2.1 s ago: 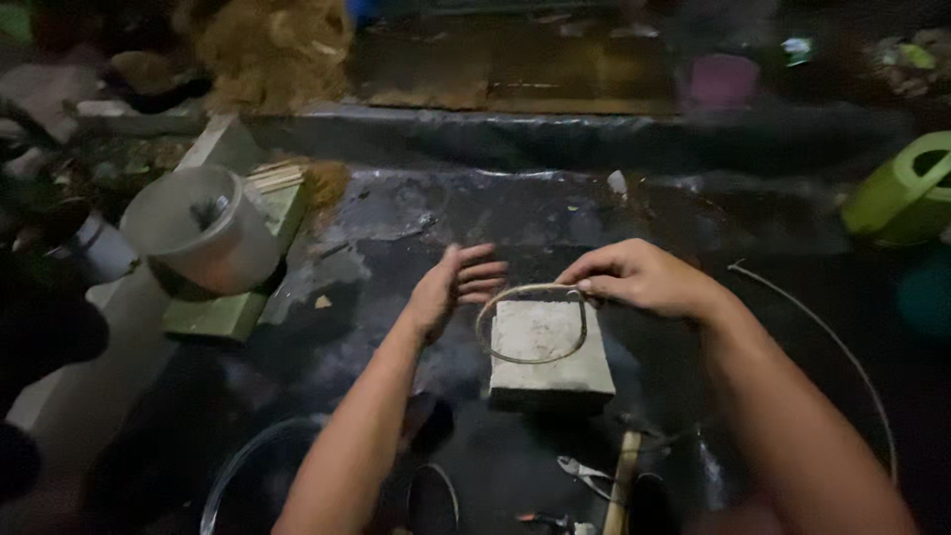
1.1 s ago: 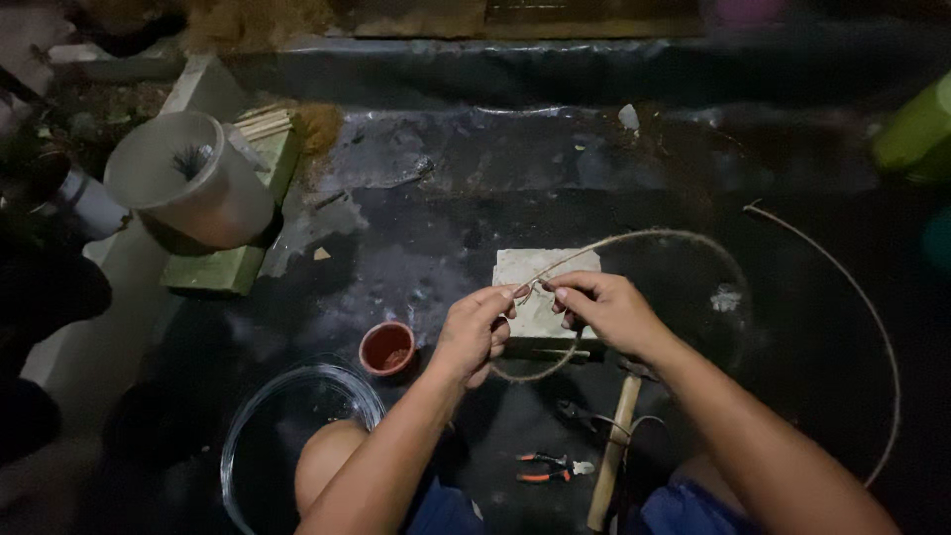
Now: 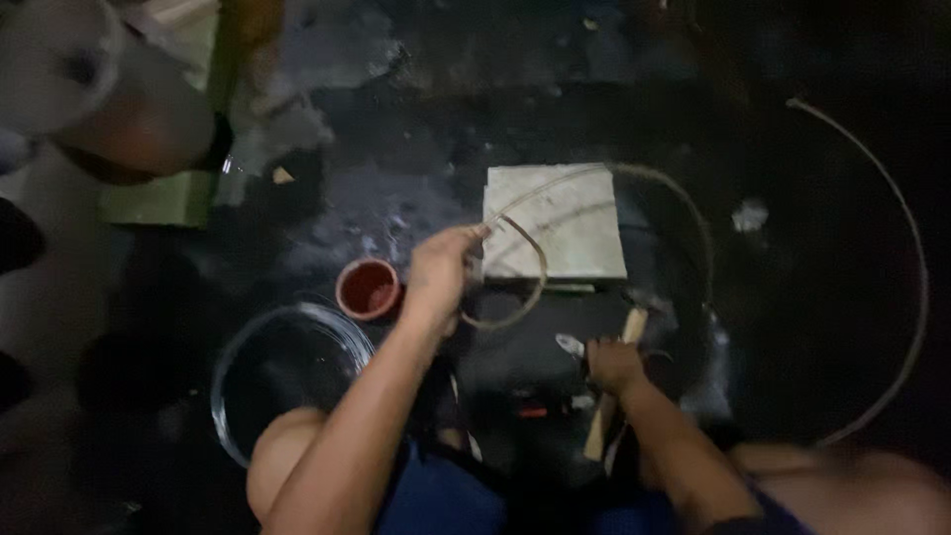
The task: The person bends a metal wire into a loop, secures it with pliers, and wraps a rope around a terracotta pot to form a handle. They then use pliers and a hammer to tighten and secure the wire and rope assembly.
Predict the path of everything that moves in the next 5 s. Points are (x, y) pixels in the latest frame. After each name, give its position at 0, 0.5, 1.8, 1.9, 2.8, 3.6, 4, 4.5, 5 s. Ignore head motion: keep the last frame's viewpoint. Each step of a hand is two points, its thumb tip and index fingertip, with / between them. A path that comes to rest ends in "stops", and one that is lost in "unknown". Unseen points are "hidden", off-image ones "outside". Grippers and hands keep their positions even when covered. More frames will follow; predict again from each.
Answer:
rope-wrapped wire with loop: (513, 204) (524, 200) (540, 214) (540, 214) (535, 211) (536, 212) (535, 208) (525, 204) (524, 185)
gray metal slip-joint pliers: (582, 351) (574, 327) (573, 222) (577, 222) (552, 269) (540, 258) (537, 254) (528, 252) (529, 240)
left hand: (468, 228)/(489, 224) (478, 224)/(491, 224) (506, 241)/(516, 245) (503, 239)/(514, 242) (494, 237)/(506, 235) (497, 237)/(507, 236) (494, 233)/(503, 231) (488, 233)/(498, 228) (459, 220)/(509, 178)
right hand: (582, 360)/(589, 343) (567, 335)/(575, 327) (530, 233)/(560, 232) (529, 231)/(560, 231) (549, 288)/(536, 294) (544, 282)/(539, 272) (540, 276)/(538, 263) (531, 272)/(540, 268) (527, 263)/(516, 263)

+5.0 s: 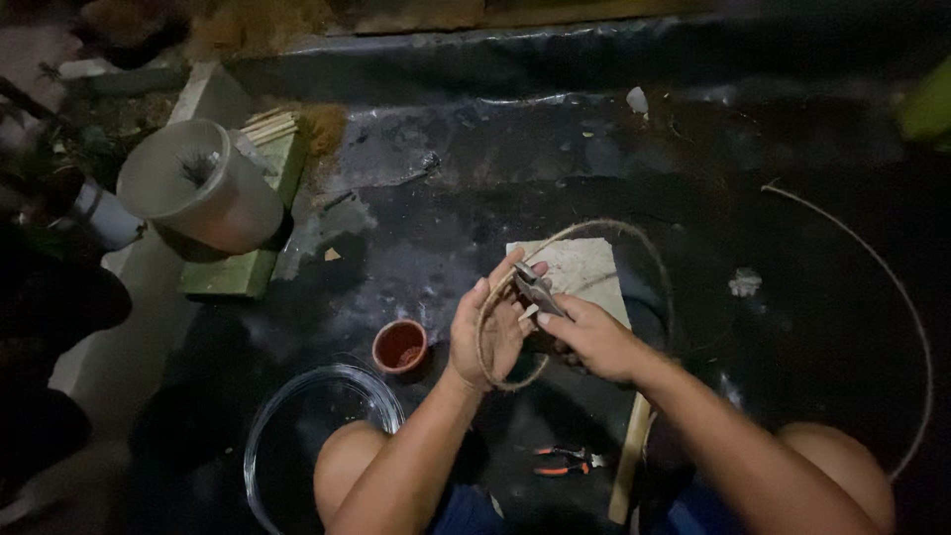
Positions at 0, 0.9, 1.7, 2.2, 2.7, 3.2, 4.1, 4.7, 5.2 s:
rope-wrapped wire with loop: (535, 251) (530, 259) (527, 265) (529, 264) (524, 265) (514, 273) (512, 256) (525, 255) (511, 248)
gray metal slip-joint pliers: (541, 296) (532, 304) (529, 307) (529, 308) (526, 306) (513, 311) (517, 298) (553, 279) (588, 269)
left hand: (481, 278)/(522, 246) (482, 292)/(521, 258) (491, 299)/(504, 264) (505, 312)/(502, 266) (488, 291)/(502, 264) (476, 292)/(496, 272) (483, 259)/(521, 268) (515, 302)/(515, 249) (479, 297)/(502, 250)
right hand: (541, 318)/(531, 320) (525, 322)/(519, 319) (531, 326)/(532, 326) (525, 325)/(534, 322) (529, 322)/(538, 312) (522, 334)/(532, 317) (528, 312)/(534, 297) (584, 313)/(573, 255) (586, 295)/(580, 272)

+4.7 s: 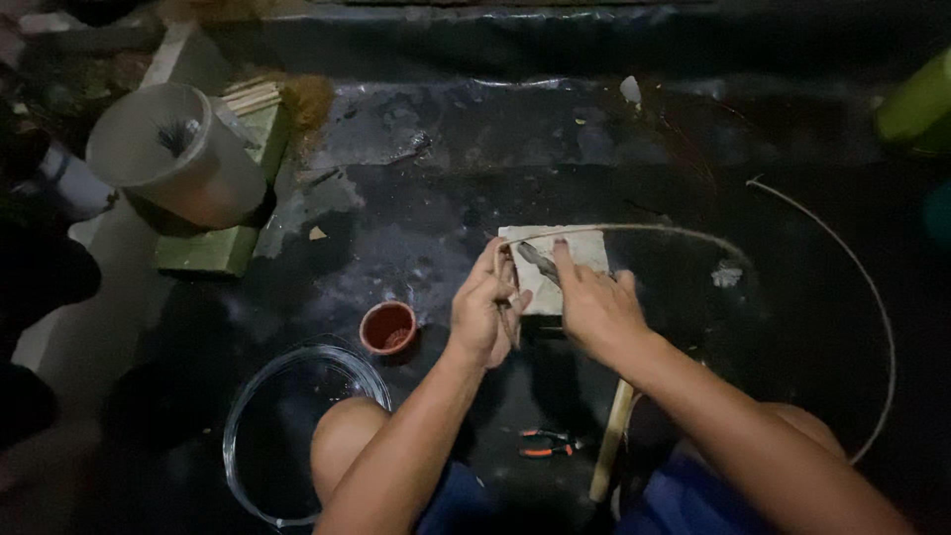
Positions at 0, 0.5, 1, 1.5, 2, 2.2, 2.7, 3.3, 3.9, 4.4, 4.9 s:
rope-wrapped wire with loop: (517, 239) (505, 232) (528, 228) (540, 244) (547, 251) (542, 245) (540, 247) (520, 247) (524, 249) (536, 252) (553, 267)
gray metal slip-joint pliers: (544, 265) (579, 256) (587, 253) (601, 243) (606, 243) (605, 238) (589, 241) (568, 249) (571, 254) (574, 252) (581, 249)
left hand: (507, 287)/(507, 234) (471, 280)/(495, 233) (488, 264)/(497, 248) (513, 269)/(525, 259) (521, 275)/(531, 263) (518, 275)/(526, 261) (513, 273)/(522, 253) (511, 263)/(516, 261) (521, 260)/(531, 260) (519, 271)/(528, 264) (552, 291)/(554, 254)
right hand: (573, 299)/(565, 241) (576, 281)/(571, 258) (552, 265)/(557, 267) (569, 255)/(572, 264) (566, 247)/(570, 249) (566, 244)/(573, 247) (559, 255)/(566, 260) (536, 261)/(546, 265) (540, 266)/(552, 274) (544, 261)/(545, 258) (544, 253)/(536, 246)

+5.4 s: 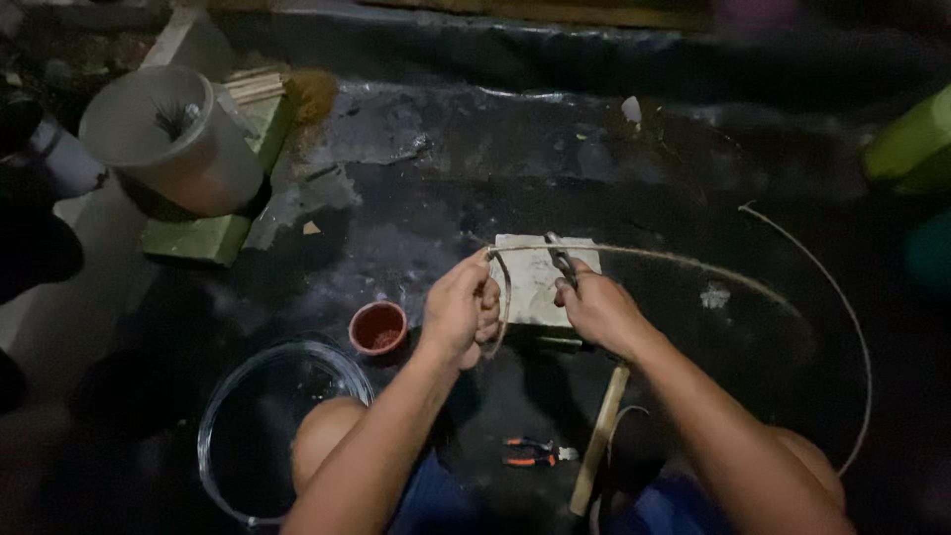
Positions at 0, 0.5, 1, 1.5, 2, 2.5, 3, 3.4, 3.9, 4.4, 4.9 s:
rope-wrapped wire with loop: (505, 248) (507, 267) (510, 279) (508, 283) (505, 286) (505, 289) (503, 293) (502, 295) (498, 301) (473, 278) (475, 276)
gray metal slip-joint pliers: (563, 263) (536, 289) (526, 292) (523, 294) (520, 300) (522, 303) (520, 307) (519, 309) (515, 316) (526, 297) (518, 297)
left hand: (482, 267)/(506, 244) (477, 276)/(505, 266) (485, 292)/(504, 275) (484, 292)/(504, 282) (485, 293)/(506, 295) (486, 299)/(514, 296) (490, 304)/(508, 303) (487, 304)/(504, 309) (484, 305)/(492, 326) (450, 280)/(449, 317) (448, 284)/(466, 279)
right hand: (556, 283)/(559, 277) (562, 317)/(541, 241) (546, 329)/(535, 247) (551, 312)/(528, 255) (542, 313)/(518, 257) (537, 310)/(526, 281) (524, 304)/(529, 293) (527, 298)/(523, 288) (522, 311)/(521, 303) (547, 300)/(539, 257) (555, 322)/(535, 263)

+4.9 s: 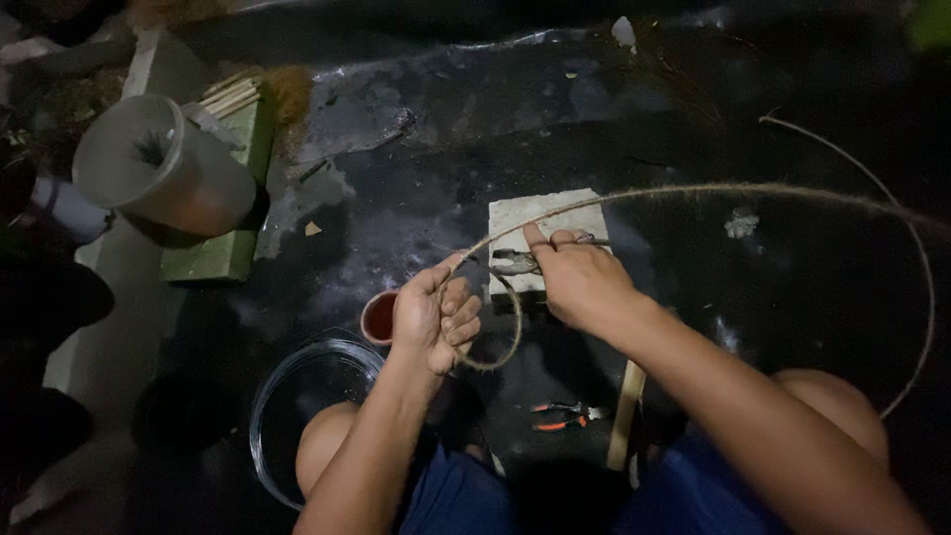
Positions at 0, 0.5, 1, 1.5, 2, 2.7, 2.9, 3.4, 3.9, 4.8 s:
rope-wrapped wire with loop: (473, 250) (466, 238) (528, 242) (544, 251) (607, 293) (612, 302) (617, 307) (639, 310) (604, 289) (592, 264)
gray metal slip-joint pliers: (523, 263) (531, 248) (658, 201) (687, 161) (684, 171) (686, 181) (710, 147) (786, 141) (769, 153) (815, 194)
left hand: (447, 264)/(465, 255) (437, 258)/(456, 249) (503, 268)/(505, 244) (514, 262)/(541, 253) (598, 332)/(593, 306) (610, 343)/(597, 319) (606, 357)/(603, 309) (502, 281)/(571, 238) (533, 287)/(544, 221) (620, 346)/(480, 250)
right hand: (564, 283)/(535, 224) (515, 268)/(504, 258) (599, 192)/(586, 193) (669, 149)/(652, 155) (686, 142)/(668, 154) (676, 147)/(647, 154) (675, 158)/(657, 142) (742, 157)/(717, 133) (711, 168)/(697, 129) (756, 169)/(758, 148)

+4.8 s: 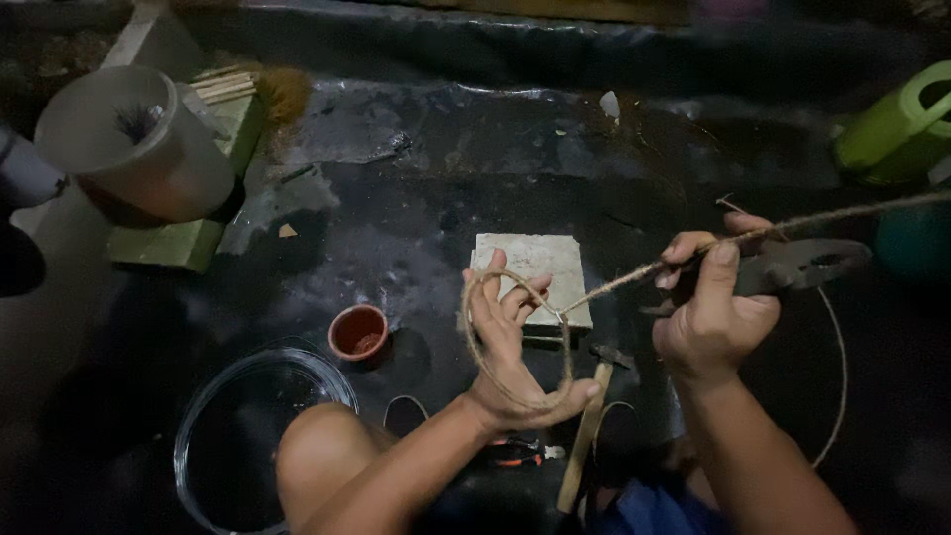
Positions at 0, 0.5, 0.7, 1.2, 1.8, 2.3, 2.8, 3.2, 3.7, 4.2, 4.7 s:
rope-wrapped wire with loop: (574, 305) (555, 316) (565, 286) (544, 275) (530, 284) (507, 255) (465, 247) (473, 262) (477, 276) stops
gray metal slip-joint pliers: (770, 270) (686, 244) (606, 275) (590, 254) (585, 261) (568, 273) (560, 302) (538, 305) (527, 301) (514, 307) (506, 303)
left hand: (589, 385)/(471, 277) (535, 334)/(478, 251) (510, 288)/(526, 267) (500, 270)/(515, 258) (499, 270)/(509, 272) (536, 304)/(527, 250) (497, 304)/(500, 251) (484, 301)/(498, 255) (492, 296)/(503, 266) (488, 299)/(496, 262) (485, 296)/(488, 263)
right hand: (724, 242)/(726, 224) (642, 243)/(648, 210) (570, 279)/(563, 260) (552, 256)/(549, 257) (545, 267)/(542, 279) (554, 269)/(537, 282) (565, 332)/(552, 303) (562, 355)/(557, 278) (546, 346)/(545, 280) (529, 350)/(529, 285) (519, 349)/(525, 286)

